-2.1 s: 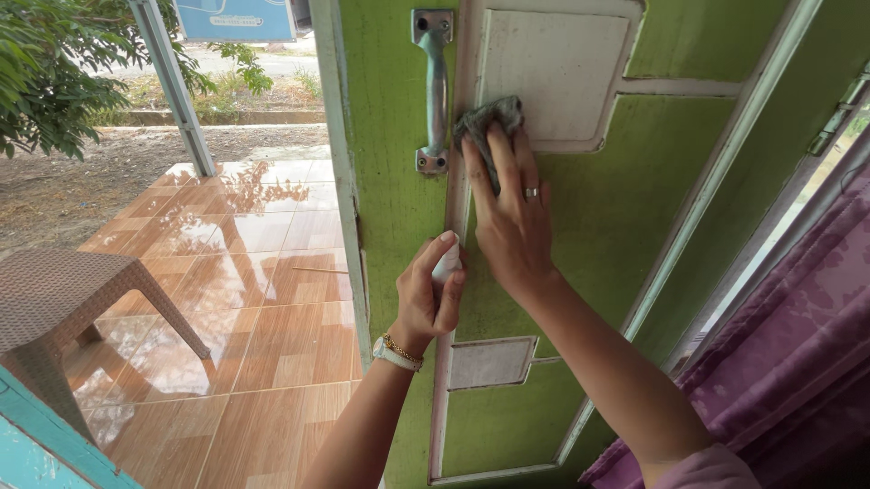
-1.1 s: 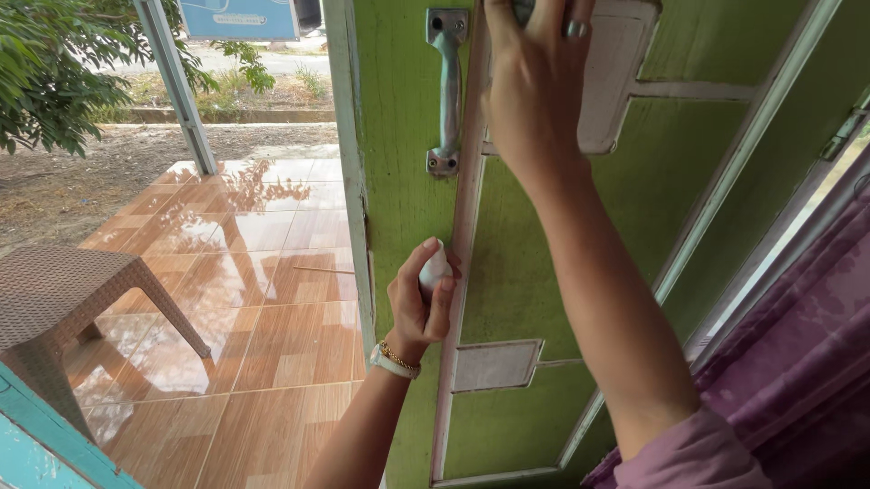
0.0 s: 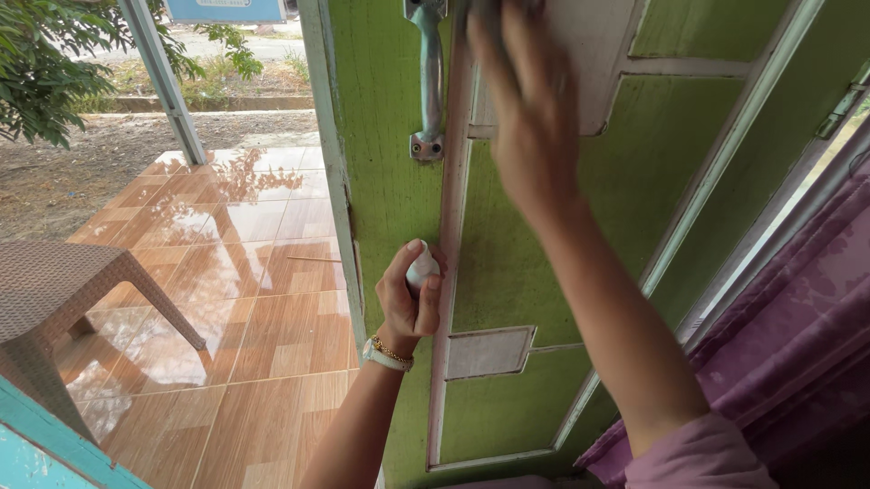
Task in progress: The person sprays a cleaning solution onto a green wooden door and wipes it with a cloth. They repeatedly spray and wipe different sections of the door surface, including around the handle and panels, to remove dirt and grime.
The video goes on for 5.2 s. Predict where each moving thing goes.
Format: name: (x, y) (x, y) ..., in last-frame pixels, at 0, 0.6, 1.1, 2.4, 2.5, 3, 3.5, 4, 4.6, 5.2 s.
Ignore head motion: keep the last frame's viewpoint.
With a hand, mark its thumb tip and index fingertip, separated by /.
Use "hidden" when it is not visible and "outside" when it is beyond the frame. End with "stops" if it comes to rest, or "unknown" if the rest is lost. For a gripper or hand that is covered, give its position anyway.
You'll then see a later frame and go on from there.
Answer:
gray cleaning cloth: (495, 16) (496, 80) (529, 9) (526, 134) (533, 194) (556, 318) (561, 325) (658, 207) (618, 171) (619, 208)
small white spray bottle: (421, 269) (425, 269) (423, 272) (426, 260) (444, 273) (537, 325) (538, 329) (495, 299) (504, 293) (500, 294)
left hand: (431, 271)/(416, 240) (436, 273)/(421, 241) (432, 275)/(418, 243) (437, 267)/(427, 231) (458, 280)/(453, 243) (536, 343)/(544, 296) (542, 341)/(549, 293) (506, 309)/(503, 268) (508, 304)/(508, 265) (505, 302)/(505, 267)
right hand: (525, 88)/(479, 34) (537, 133)/(497, 83) (557, 91)/(532, 10) (547, 196)/(514, 152) (550, 244)/(540, 202) (573, 336)/(567, 298) (578, 341)/(572, 302) (631, 254)/(648, 217) (613, 226)/(602, 179) (617, 249)/(607, 211)

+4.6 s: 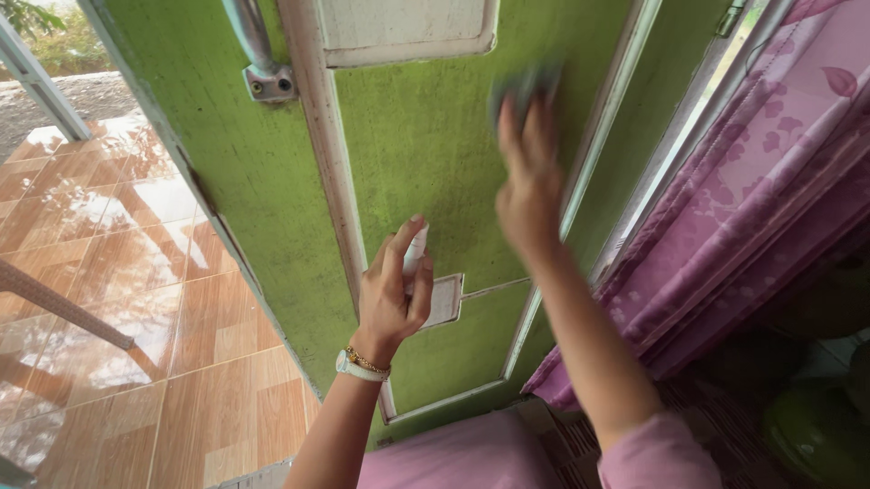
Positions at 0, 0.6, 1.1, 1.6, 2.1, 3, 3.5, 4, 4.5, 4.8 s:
gray cleaning cloth: (523, 95) (530, 138) (586, 55) outside outside (533, 53) outside outside (613, 25) (463, 152)
right hand: (526, 159)/(507, 106) (534, 182)/(517, 142) (573, 125)/(569, 63) (606, 82)/(610, 2) (597, 88)/(606, 10) (548, 107)/(529, 54) (571, 80)/outside (591, 77)/outside (575, 101)/(566, 53) (490, 171)/(454, 158)

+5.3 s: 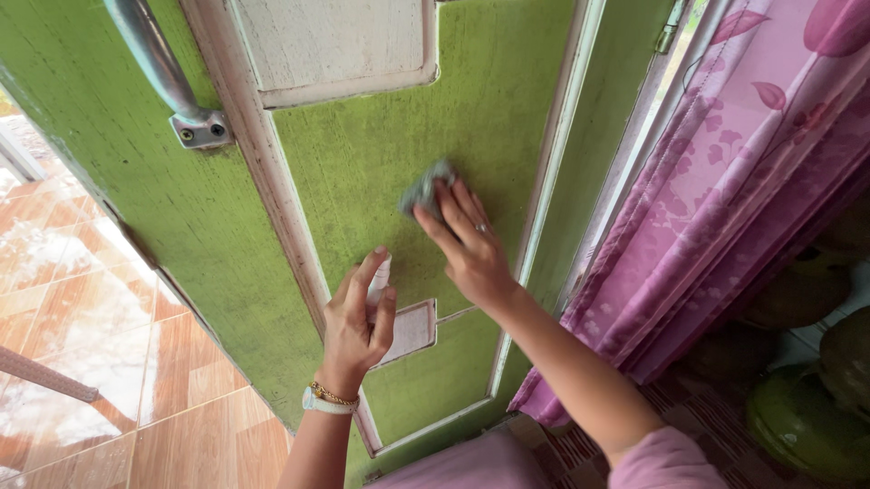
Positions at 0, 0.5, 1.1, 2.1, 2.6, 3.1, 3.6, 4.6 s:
gray cleaning cloth: (428, 189) (440, 196) (449, 162) (396, 217) (381, 216) (352, 224) (335, 238) (339, 210)
small white spray bottle: (379, 280) (378, 277) (376, 281) (341, 291) (339, 303) (331, 306) (309, 309) (312, 308)
left hand: (388, 285)/(380, 249) (387, 283)/(377, 247) (385, 288)/(376, 251) (352, 299)/(342, 263) (347, 305)/(338, 274) (338, 306)/(326, 276) (316, 310)/(296, 280) (319, 312)/(301, 278)
right hand: (454, 210)/(420, 198) (459, 215)/(434, 192) (465, 189)/(436, 173) (423, 223)/(397, 220) (411, 221)/(383, 212) (374, 234)/(343, 232) (356, 248)/(335, 244) (372, 232)/(337, 227)

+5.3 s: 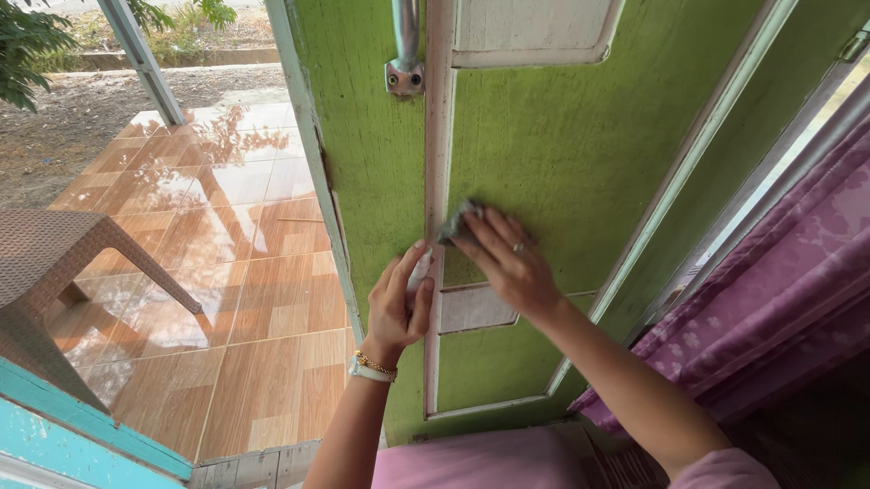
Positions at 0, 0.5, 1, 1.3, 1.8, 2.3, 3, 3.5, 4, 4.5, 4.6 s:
gray cleaning cloth: (461, 221) (463, 227) (472, 203) (504, 131) (509, 176) (464, 269) (495, 194) (553, 182) (503, 214) (493, 231) (527, 191)
small white spray bottle: (419, 273) (410, 275) (411, 279) (424, 283) (422, 282) (416, 292) (417, 291) (420, 289) (421, 296) stops
left hand: (424, 278)/(419, 243) (416, 283)/(411, 249) (418, 284)/(411, 248) (429, 291)/(426, 253) (428, 292)/(424, 254) (423, 297)/(415, 263) (423, 296)/(416, 264) (429, 295)/(420, 262) (427, 299)/(418, 269) stops
right hand: (480, 233)/(451, 223) (484, 248)/(451, 224) (481, 241)/(459, 206) (502, 195)/(485, 151) (508, 217)/(492, 187) (475, 284)/(457, 264) (499, 237)/(480, 213) (540, 234)/(527, 203) (505, 252)/(487, 228) (507, 264)/(484, 241) (525, 239)/(509, 209)

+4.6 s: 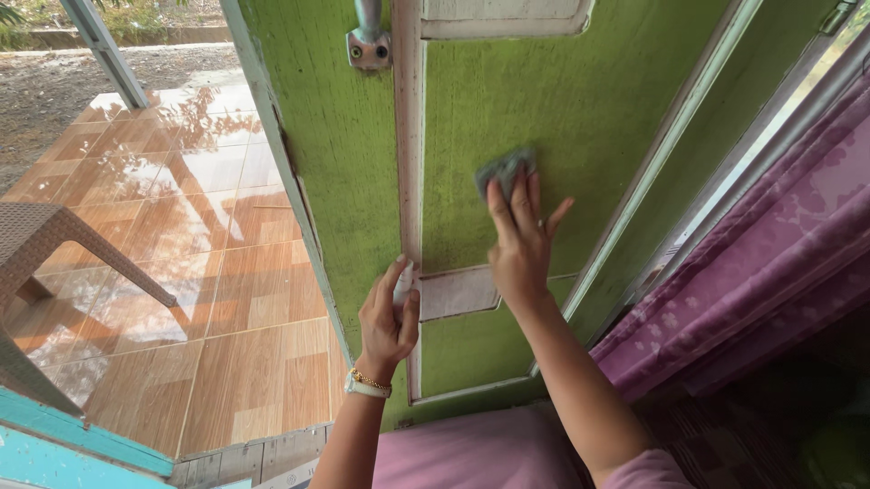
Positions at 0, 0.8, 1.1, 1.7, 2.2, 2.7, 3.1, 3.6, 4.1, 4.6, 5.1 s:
gray cleaning cloth: (504, 173) (498, 260) (525, 177) (521, 211) (531, 205) (543, 203) (551, 173) (563, 198) (556, 235) (573, 239) (572, 252)
small white spray bottle: (402, 284) (439, 300) (444, 299) (458, 302) (463, 301) (467, 305) (475, 303) (483, 308) (496, 306) (493, 295) (488, 297)
left hand: (411, 288)/(402, 257) (447, 308)/(446, 272) (448, 308)/(448, 274) (461, 312)/(463, 276) (467, 312)/(468, 277) (471, 315)/(474, 279) (478, 314)/(482, 278) (485, 317)/(489, 281) (497, 316)/(502, 279) (493, 306)/(498, 269) (488, 305)/(493, 269)
right hand: (504, 222)/(486, 191) (492, 296)/(489, 255) (513, 241)/(512, 195) (509, 264)/(511, 219) (512, 262)/(518, 214) (526, 258)/(531, 213) (538, 239)/(540, 191) (546, 250)/(552, 205) (540, 275)/(548, 232) (550, 280)/(562, 234) (555, 286)/(565, 240)

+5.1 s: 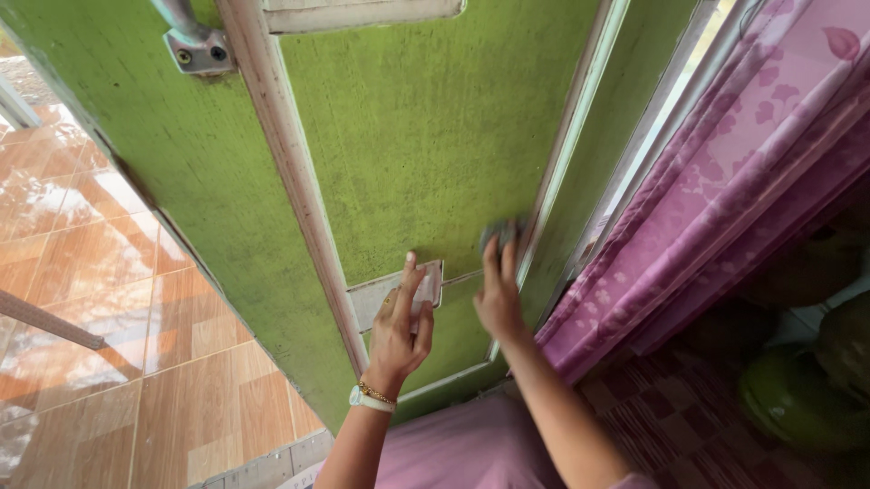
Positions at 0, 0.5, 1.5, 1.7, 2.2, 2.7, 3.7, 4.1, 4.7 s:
gray cleaning cloth: (502, 235) (511, 239) (561, 82) (527, 208) (575, 53) (513, 261) (482, 276) (425, 349) (435, 347)
small white spray bottle: (420, 296) (418, 292) (425, 290) (422, 292) (422, 295) (424, 295) (366, 357) (382, 374) (363, 382)
left hand: (421, 304)/(421, 267) (420, 302)/(419, 265) (425, 304)/(424, 267) (424, 306)/(424, 270) (424, 304)/(424, 268) (423, 306)/(426, 269) (375, 355)/(364, 332) (390, 379)/(384, 349) (373, 386)/(360, 357)
right hand: (490, 271)/(493, 224) (501, 269)/(504, 228) (538, 152)/(550, 98) (515, 244)/(523, 204) (549, 105)/(567, 62) (505, 284)/(509, 255) (473, 309)/(464, 279) (443, 356)/(432, 321) (444, 355)/(449, 316)

